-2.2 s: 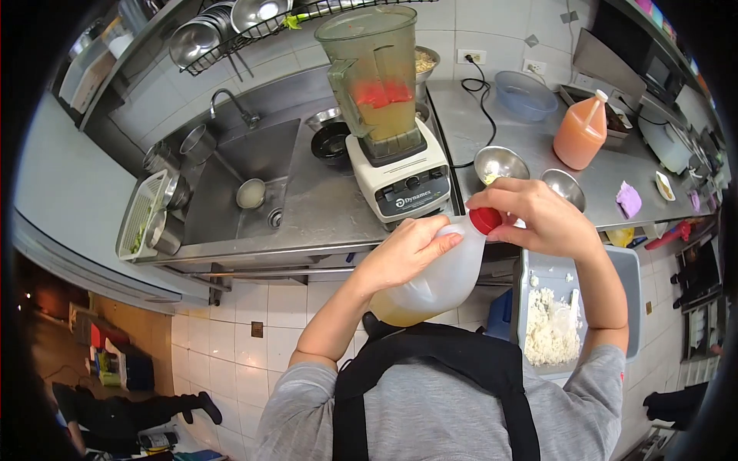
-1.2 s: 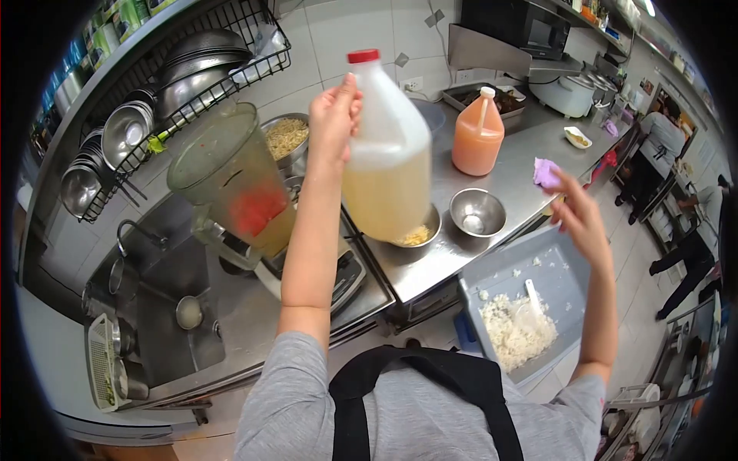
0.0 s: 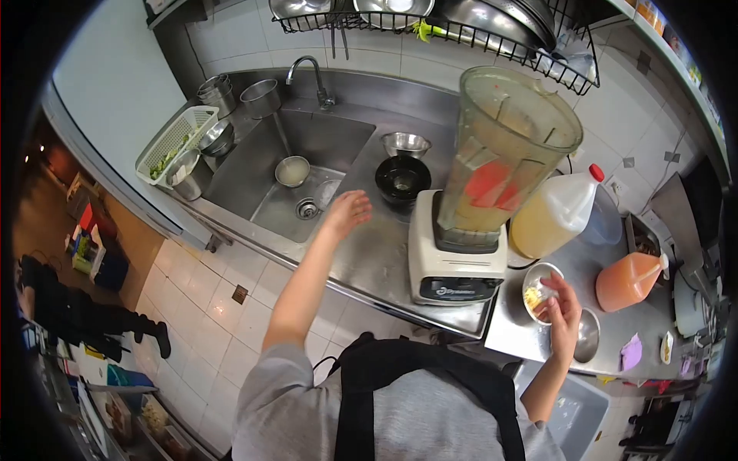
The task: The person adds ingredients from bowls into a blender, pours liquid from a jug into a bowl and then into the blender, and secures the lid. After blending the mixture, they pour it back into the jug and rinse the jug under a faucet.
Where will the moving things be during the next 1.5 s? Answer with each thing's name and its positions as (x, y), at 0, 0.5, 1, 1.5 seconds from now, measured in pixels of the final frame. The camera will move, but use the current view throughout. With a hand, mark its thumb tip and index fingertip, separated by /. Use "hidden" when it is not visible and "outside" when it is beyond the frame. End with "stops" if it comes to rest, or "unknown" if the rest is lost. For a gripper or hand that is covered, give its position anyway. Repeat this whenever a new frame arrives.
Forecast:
black blender lid: (402, 179) (385, 157) (476, 3) (531, 83)
left hand: (367, 196)/(369, 198) (369, 158)/(371, 161) (468, 5)/outside (505, 104)/(516, 65)
right hand: (549, 295)/(553, 273) (546, 269)/(556, 244) outside (574, 128)/(591, 86)

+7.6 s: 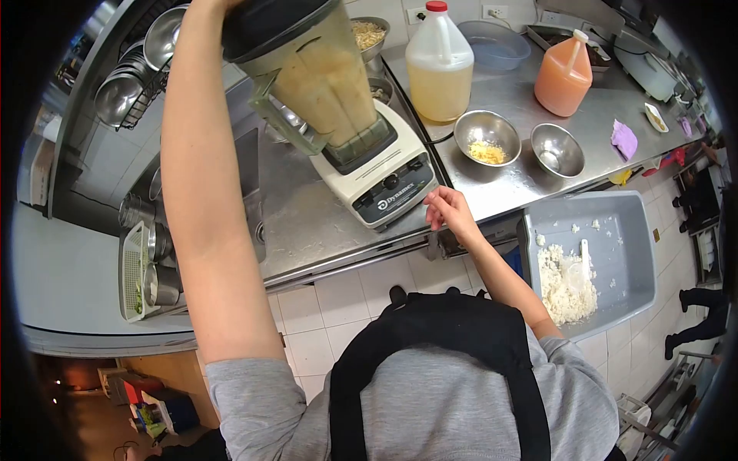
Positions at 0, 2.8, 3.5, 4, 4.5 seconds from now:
black blender lid: (274, 20) hidden (251, 22) (275, 14) hidden

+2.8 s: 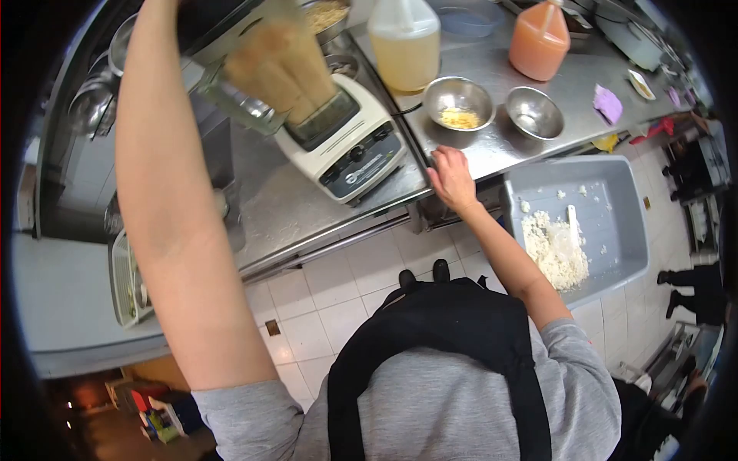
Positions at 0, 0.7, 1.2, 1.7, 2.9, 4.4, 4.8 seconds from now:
black blender lid: hidden (210, 15) (233, 4) hidden (254, 7) (238, 6) (237, 7)
empty steel bowl: (534, 113) (534, 113) (534, 113) hidden (241, 114) hidden hidden

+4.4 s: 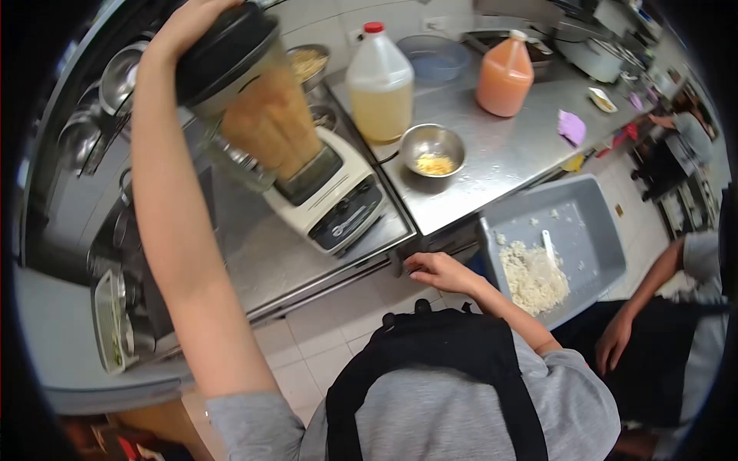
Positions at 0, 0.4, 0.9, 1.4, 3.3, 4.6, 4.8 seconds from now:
left hand: (229, 3)/(228, 9) outside/(237, 6) outside/(248, 1) outside/(246, 2) outside/(242, 2) stops
right hand: (413, 276)/(410, 264) (386, 264)/(383, 254) (415, 201)/(418, 194) (417, 199)/(419, 194) unknown

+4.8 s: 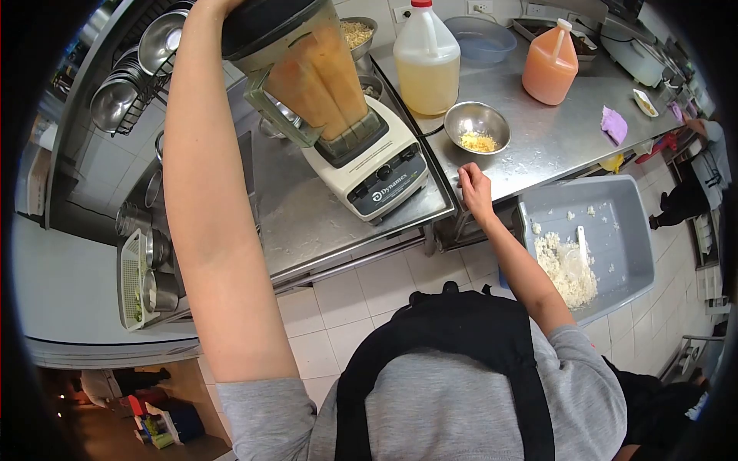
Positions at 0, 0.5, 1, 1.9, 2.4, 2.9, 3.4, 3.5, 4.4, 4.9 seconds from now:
right hand: (461, 170)/(462, 172) (394, 174)/(391, 186) (393, 167)/(380, 186) (379, 175)/(391, 180) (390, 166)/(393, 178) (387, 165)/(389, 182) (381, 171)/(391, 179) (380, 172)/(391, 178) (392, 164)/(383, 185) (394, 164)/(382, 187)

